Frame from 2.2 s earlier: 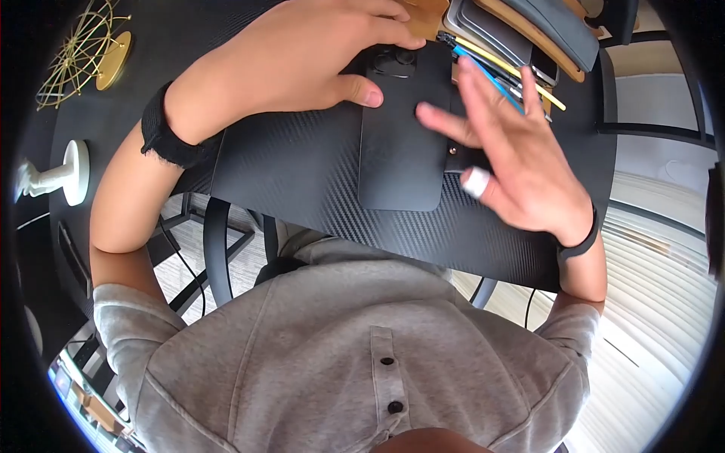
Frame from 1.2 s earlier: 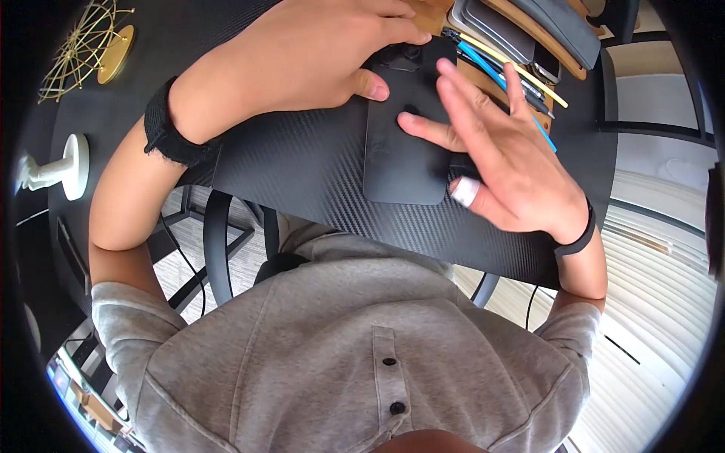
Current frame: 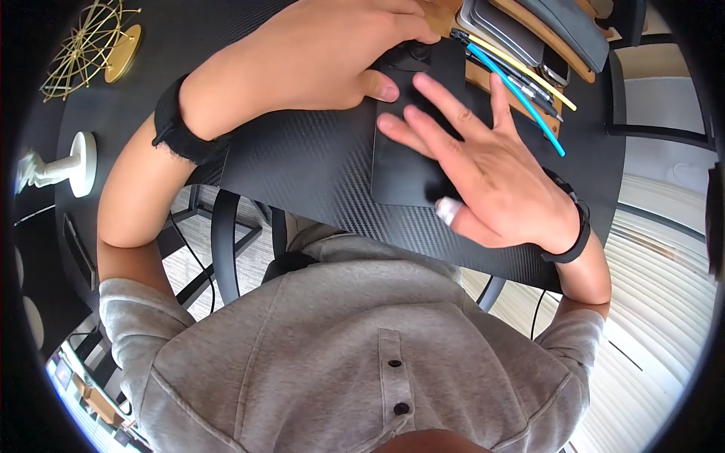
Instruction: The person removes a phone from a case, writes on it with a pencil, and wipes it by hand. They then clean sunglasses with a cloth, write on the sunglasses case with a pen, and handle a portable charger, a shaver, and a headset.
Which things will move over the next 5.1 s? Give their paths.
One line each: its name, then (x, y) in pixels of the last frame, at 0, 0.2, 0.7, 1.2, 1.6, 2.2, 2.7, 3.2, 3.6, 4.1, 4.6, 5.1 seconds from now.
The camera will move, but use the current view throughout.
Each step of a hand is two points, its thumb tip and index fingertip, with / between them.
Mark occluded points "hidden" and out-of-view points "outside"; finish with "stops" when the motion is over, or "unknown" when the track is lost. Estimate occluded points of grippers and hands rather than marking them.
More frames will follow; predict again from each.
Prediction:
blue pencil: (517, 91) (517, 91) (517, 91) (517, 91) (517, 91) (521, 92) (542, 95) (589, 150) (550, 182) (552, 165) (566, 144) (562, 118)
left hand: (388, 88)/(430, 32) (390, 85)/(431, 32) (393, 85)/(429, 30) (389, 85)/(429, 29) (381, 80)/(439, 30) (382, 81)/(439, 30) (379, 82)/(428, 30) (390, 87)/(433, 31) (394, 88)/(433, 30) (388, 82)/(414, 19) (386, 84)/(417, 20) (386, 84)/(421, 19)
right hand: (466, 194)/(408, 107) (470, 206)/(406, 127) (470, 193)/(414, 105) (483, 182)/(426, 99) (545, 134)/(529, 96) (531, 110)/(527, 83) (547, 125)/(528, 87) (572, 222)/(563, 132) (582, 232)/(523, 146) (548, 185)/(516, 148) (593, 157)/(541, 142) (630, 171)/(544, 115)

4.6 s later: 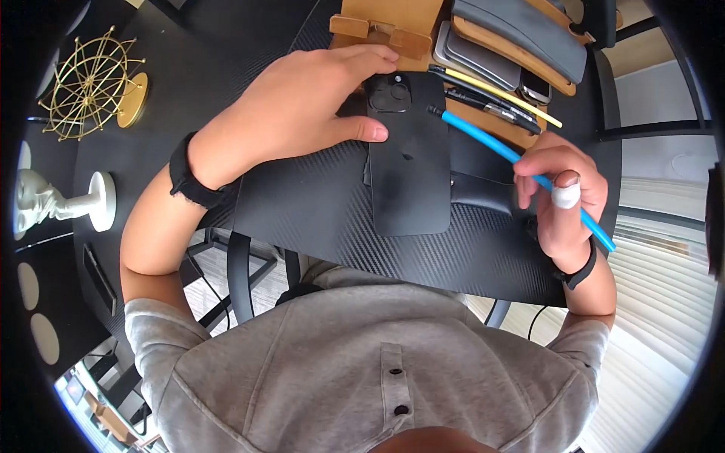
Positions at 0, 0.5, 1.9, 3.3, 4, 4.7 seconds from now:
blue pencil: (530, 170) (522, 146) (491, 205) (499, 204) (505, 198) (509, 197)
right hand: (559, 178)/(511, 169) (599, 186)/(512, 142) (546, 241)/(510, 214) (567, 237)/(521, 216) (565, 219)/(524, 212) (571, 216)/(525, 209)

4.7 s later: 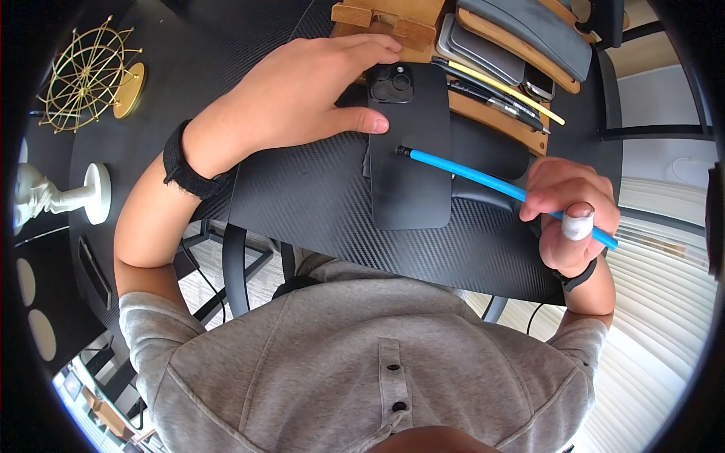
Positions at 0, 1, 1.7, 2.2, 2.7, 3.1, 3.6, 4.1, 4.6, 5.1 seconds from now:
blue pencil: (513, 193) (516, 190) (506, 193) (490, 201) (493, 204) (489, 215) (494, 218) (498, 226) (503, 216) (500, 245)
right hand: (575, 214)/(528, 205) (575, 208)/(532, 202) (565, 230)/(524, 206) (525, 233)/(504, 215) (532, 224)/(510, 217) (526, 232)/(507, 228) (530, 244)/(510, 232) (539, 252)/(516, 238) (547, 233)/(521, 231) (545, 264)/(518, 252)

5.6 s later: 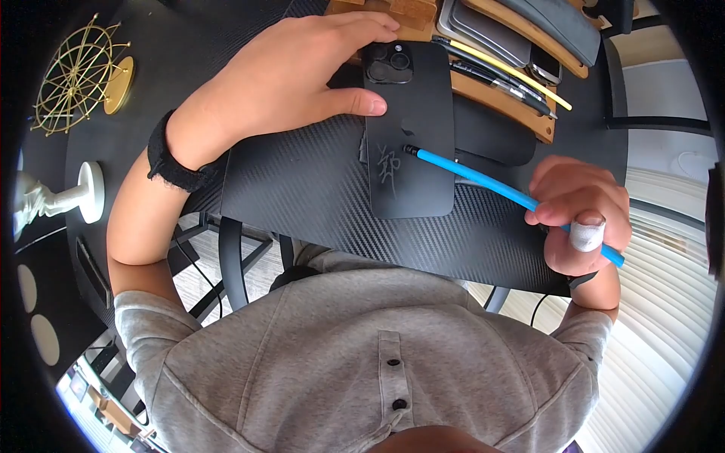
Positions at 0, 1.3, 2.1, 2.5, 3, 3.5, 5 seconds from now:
blue pencil: (522, 199) (526, 228) (544, 204) (539, 202) stops
left hand: (367, 103)/(396, 32) (381, 108)/(390, 31) (382, 110)/(391, 30) (383, 109)/(389, 30) (367, 102)/(400, 31) stops
right hand: (584, 226)/(547, 218) (599, 251)/(550, 245) (631, 224)/(574, 226) (621, 222)/(566, 219) (622, 219)/(568, 216) (621, 220)/(569, 215) (618, 220)/(563, 218)

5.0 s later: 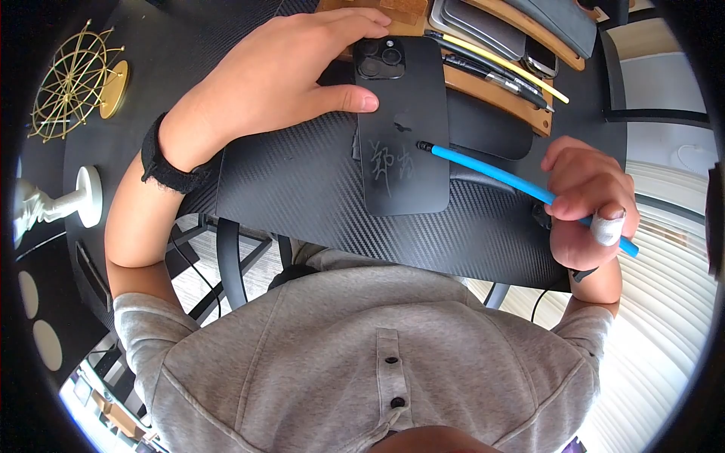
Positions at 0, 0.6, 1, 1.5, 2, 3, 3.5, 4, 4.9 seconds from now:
blue pencil: (536, 191) (535, 201) (544, 181) (543, 212) (562, 218) (516, 102) (501, 64) stops
left hand: (359, 99)/(391, 25) (359, 99)/(390, 26) (358, 99)/(390, 26) (357, 100)/(389, 28) (354, 97)/(385, 25) (356, 96)/(381, 25) (356, 95)/(379, 24) (357, 95)/(382, 27) (349, 93)/(376, 33)
right hand: (618, 215)/(561, 213) (618, 216)/(561, 217) (624, 197)/(566, 201) (621, 249)/(569, 234) (647, 257)/(593, 243) (551, 134)/(537, 118) (468, 236)/(424, 170) (453, 217)/(427, 126) (443, 245)/(418, 177)

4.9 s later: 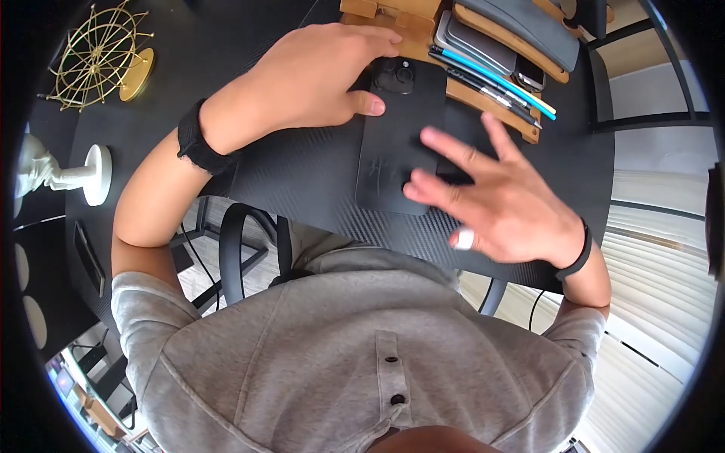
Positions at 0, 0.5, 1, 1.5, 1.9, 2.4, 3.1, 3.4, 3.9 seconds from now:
right hand: (447, 234)/(424, 172) (432, 228)/(404, 138) (420, 222)/(393, 117) (414, 238)/(378, 133) (415, 257)/(376, 148) (411, 245)/(377, 136) (417, 235)/(385, 124) (424, 250)/(388, 141) (513, 103)/(516, 90)

